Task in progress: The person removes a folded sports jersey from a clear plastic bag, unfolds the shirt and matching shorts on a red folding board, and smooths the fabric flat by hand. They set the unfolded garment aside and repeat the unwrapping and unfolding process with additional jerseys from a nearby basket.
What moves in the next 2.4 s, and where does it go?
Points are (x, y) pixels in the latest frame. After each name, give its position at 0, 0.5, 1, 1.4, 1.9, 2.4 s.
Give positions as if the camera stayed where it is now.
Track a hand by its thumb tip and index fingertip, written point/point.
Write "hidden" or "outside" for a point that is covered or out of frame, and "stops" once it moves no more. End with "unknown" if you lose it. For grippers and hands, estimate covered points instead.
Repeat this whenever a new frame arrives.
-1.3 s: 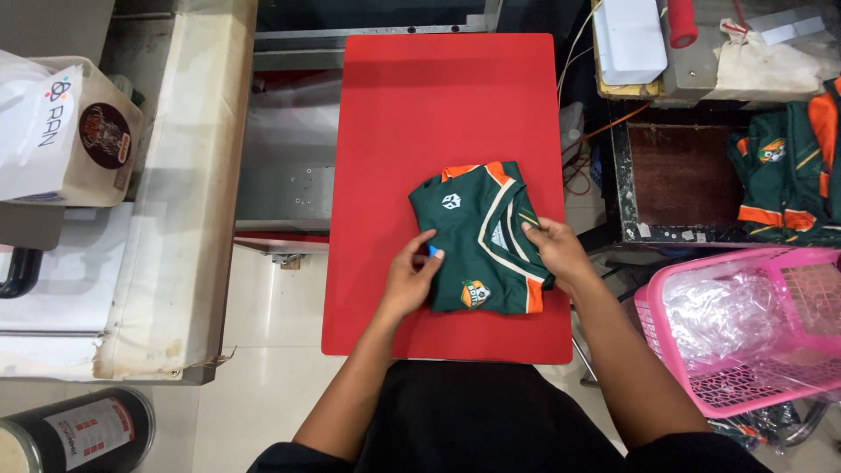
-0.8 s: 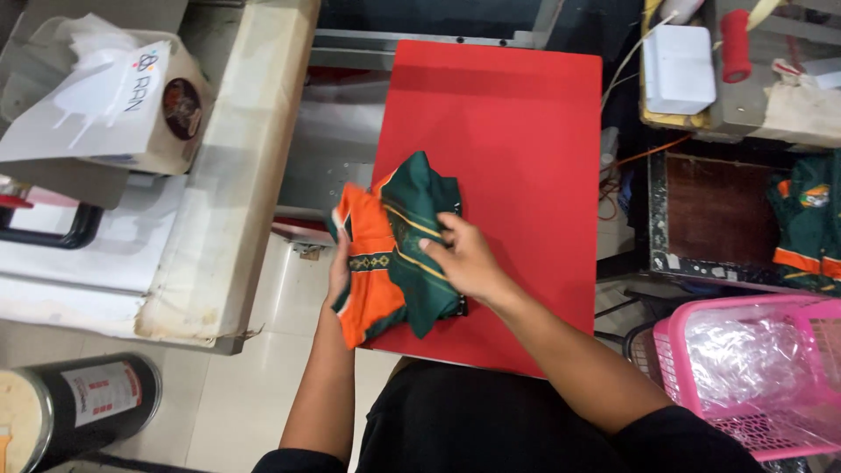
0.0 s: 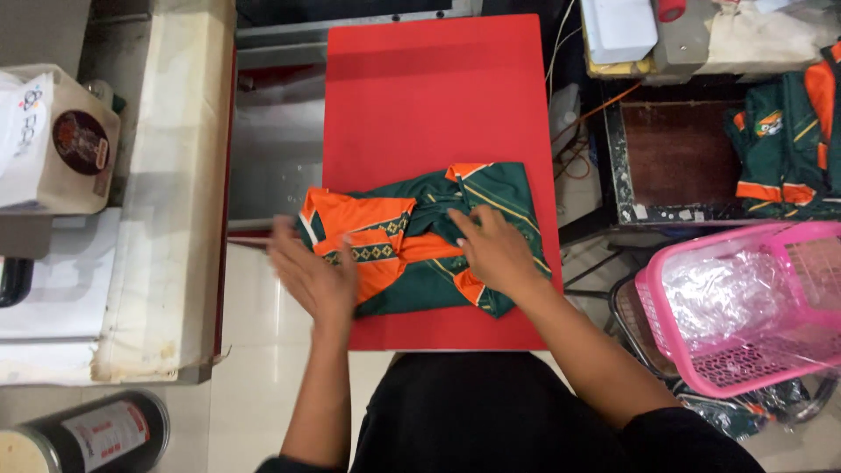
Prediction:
green and orange sports jersey: (423, 242) (445, 247) (441, 249) (442, 249) (438, 259) (443, 272)
left hand: (357, 243)/(314, 227) (579, 339)/(590, 314) (488, 295)/(488, 274) (374, 244)/(369, 224) (356, 358)/(358, 343) (370, 278)/(360, 256)
right hand: (461, 240)/(454, 211) (580, 195)/(589, 190) (539, 305)/(533, 271) (586, 254)/(584, 231) (555, 316)/(560, 295) (571, 245)/(579, 221)

